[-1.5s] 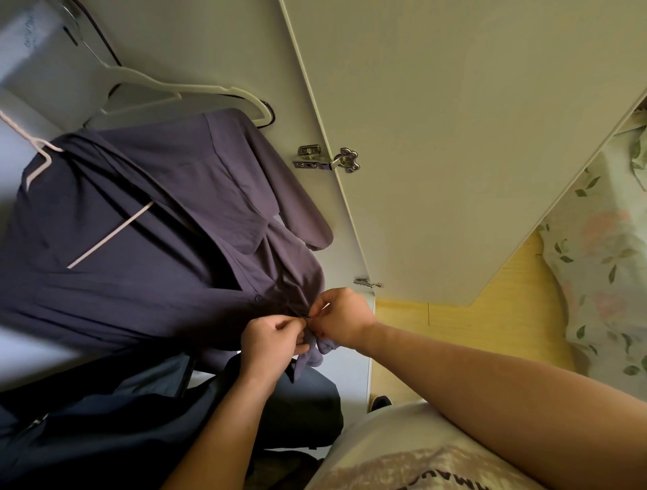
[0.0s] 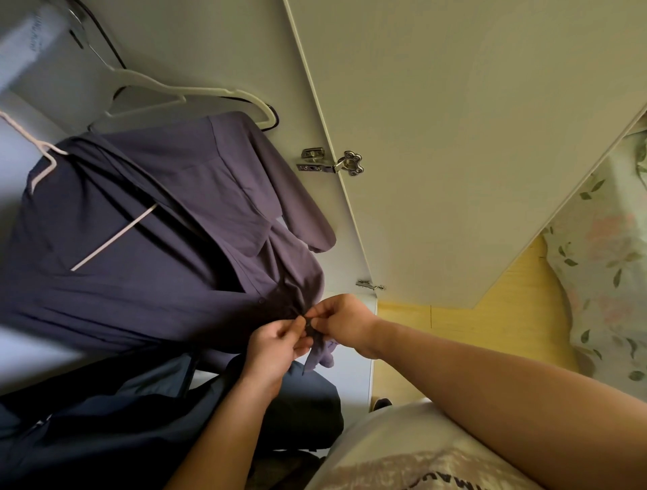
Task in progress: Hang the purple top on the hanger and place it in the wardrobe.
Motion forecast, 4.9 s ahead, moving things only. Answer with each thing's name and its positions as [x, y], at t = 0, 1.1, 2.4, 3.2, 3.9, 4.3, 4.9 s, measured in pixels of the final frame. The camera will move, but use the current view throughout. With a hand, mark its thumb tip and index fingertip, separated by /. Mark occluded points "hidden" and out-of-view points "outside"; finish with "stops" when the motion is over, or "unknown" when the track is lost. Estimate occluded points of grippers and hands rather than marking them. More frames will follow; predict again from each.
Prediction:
purple cardigan top: [189, 240] [186, 239] [213, 255] [224, 227] [232, 244] [222, 256] [211, 262]
pale pink wire hanger: [54, 157] [54, 157] [54, 157] [28, 169] [34, 178] [50, 236] [39, 224]
left hand: [300, 319]/[309, 328] [267, 292]/[271, 300] [169, 163]/[171, 174] [142, 137]/[137, 150] [131, 139]/[112, 129] [144, 156]/[149, 157] [129, 171]/[148, 163]
right hand: [317, 322]/[306, 323] [319, 298]/[307, 287] [252, 160]/[247, 166] [260, 190]/[257, 150] [305, 124]/[283, 108] [241, 154]/[249, 160] [251, 187]/[264, 203]

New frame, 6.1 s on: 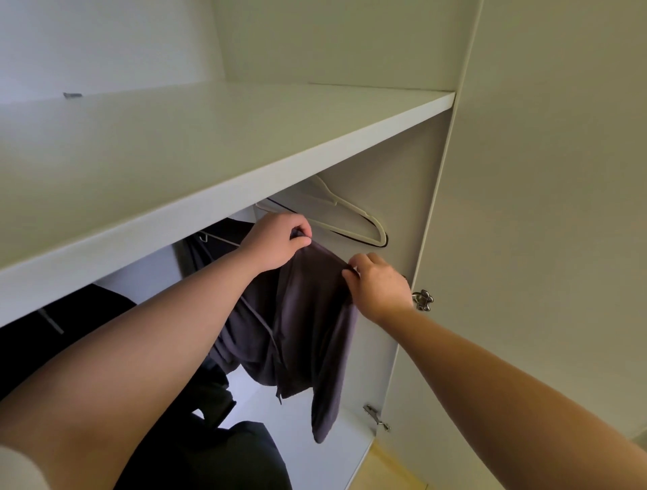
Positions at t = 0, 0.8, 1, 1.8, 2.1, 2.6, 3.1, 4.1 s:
purple cardigan top: [288, 313] [276, 303] [276, 302] [278, 307] [279, 306] [277, 312] [272, 293] [232, 318]
pale pink wire hanger: [220, 238] [252, 208] [253, 208] [253, 208] [253, 208] [255, 208] [258, 205] [256, 202]
left hand: [308, 238]/[308, 235] [194, 239]/[177, 229] [195, 235]/[179, 231] [210, 215]/[218, 213] [180, 237]/[191, 225] [147, 285]/[159, 273] [156, 324]/[166, 308] [132, 246]/[134, 246]
right hand: [347, 267]/[353, 265] [306, 231]/[312, 226] [309, 228]/[311, 229] [312, 232]/[312, 233] [315, 232]/[317, 232] [328, 250]/[336, 226] [179, 294]/[193, 268] [195, 228]/[201, 226]

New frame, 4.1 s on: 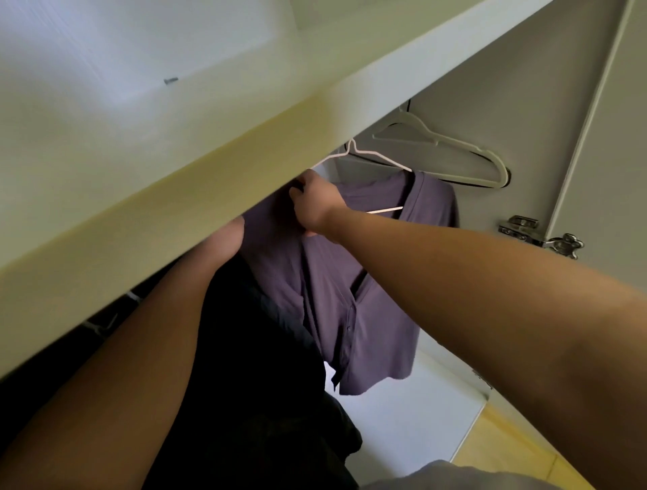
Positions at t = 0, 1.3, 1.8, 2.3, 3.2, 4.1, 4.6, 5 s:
purple cardigan top: [339, 278] [370, 267] [383, 265] [399, 268] [388, 276] [414, 279] [393, 272] [389, 273]
pale pink wire hanger: [351, 154] [354, 155] [354, 157] [367, 159] [354, 161] [353, 160] [351, 160] [347, 162]
left hand: [242, 215]/[242, 216] [249, 204]/[246, 211] [290, 185]/[276, 191] [292, 196]/[288, 200] [298, 196]/[291, 204] [322, 170]/[319, 186] [313, 191]/[319, 184] [296, 198]/[287, 198]
right hand: [294, 190]/[298, 187] [458, 182]/[460, 171] [470, 180]/[462, 185] [443, 168]/[439, 168] [490, 175]/[484, 197] [500, 189]/[504, 188] [467, 211]/[478, 203] [453, 182]/[456, 195]

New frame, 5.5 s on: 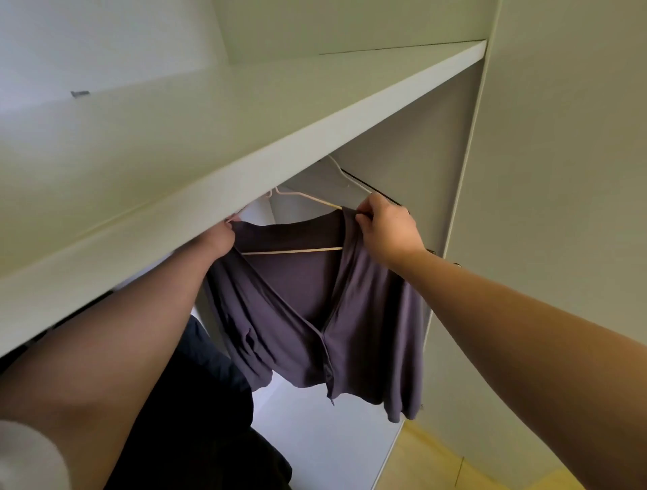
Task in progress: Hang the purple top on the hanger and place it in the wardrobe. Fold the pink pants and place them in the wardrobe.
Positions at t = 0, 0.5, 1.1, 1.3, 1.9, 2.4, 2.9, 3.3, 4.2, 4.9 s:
purple cardigan top: [321, 303] [314, 306] [310, 339] [302, 366] [356, 430] hidden hidden hidden hidden hidden
pale pink wire hanger: [279, 193] [279, 196] [239, 232] [218, 251] [234, 245] hidden hidden hidden hidden hidden
left hand: [222, 224]/[232, 220] [263, 188]/[264, 199] [208, 204]/[220, 216] [186, 219]/[195, 227] [393, 243]/[384, 260] outside unknown
right hand: [362, 214]/[361, 216] [347, 227]/[345, 229] [300, 277]/[306, 286] [283, 300]/[288, 310] [430, 264]/[423, 290] outside unknown

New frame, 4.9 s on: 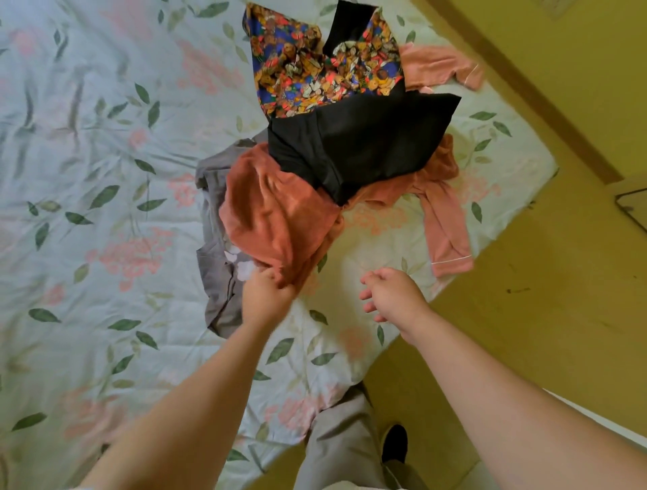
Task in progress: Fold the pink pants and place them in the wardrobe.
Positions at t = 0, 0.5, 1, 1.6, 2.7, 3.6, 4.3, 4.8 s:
pink fleece pants: [281, 217] [379, 225] outside outside hidden hidden hidden hidden
left hand: [290, 288]/[285, 294] [521, 285]/[494, 296] unknown

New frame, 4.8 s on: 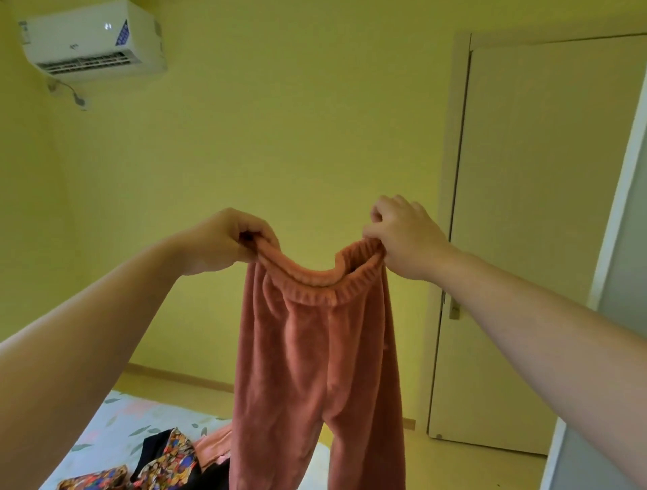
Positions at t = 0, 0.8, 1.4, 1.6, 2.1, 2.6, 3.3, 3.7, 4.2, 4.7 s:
pink fleece pants: [318, 374] [331, 352] [324, 342] [343, 343] [366, 352] [365, 382] [312, 400] [292, 319] [172, 481] outside
left hand: [253, 262]/[278, 252] [314, 234]/[317, 223] [310, 204]/[314, 201] [316, 202]/[324, 203] [318, 202]/[319, 207] [300, 248]/[318, 241] [276, 285]/[294, 279] [252, 238]/[269, 219] outside/[152, 447] outside
right hand: [389, 242]/[368, 243] [378, 280]/[344, 262] [358, 248]/[374, 240] [374, 246]/[372, 236] [382, 230]/[383, 204] [387, 269]/[364, 253] [323, 288]/[322, 277] [308, 244]/[312, 231] outside/[191, 476] outside

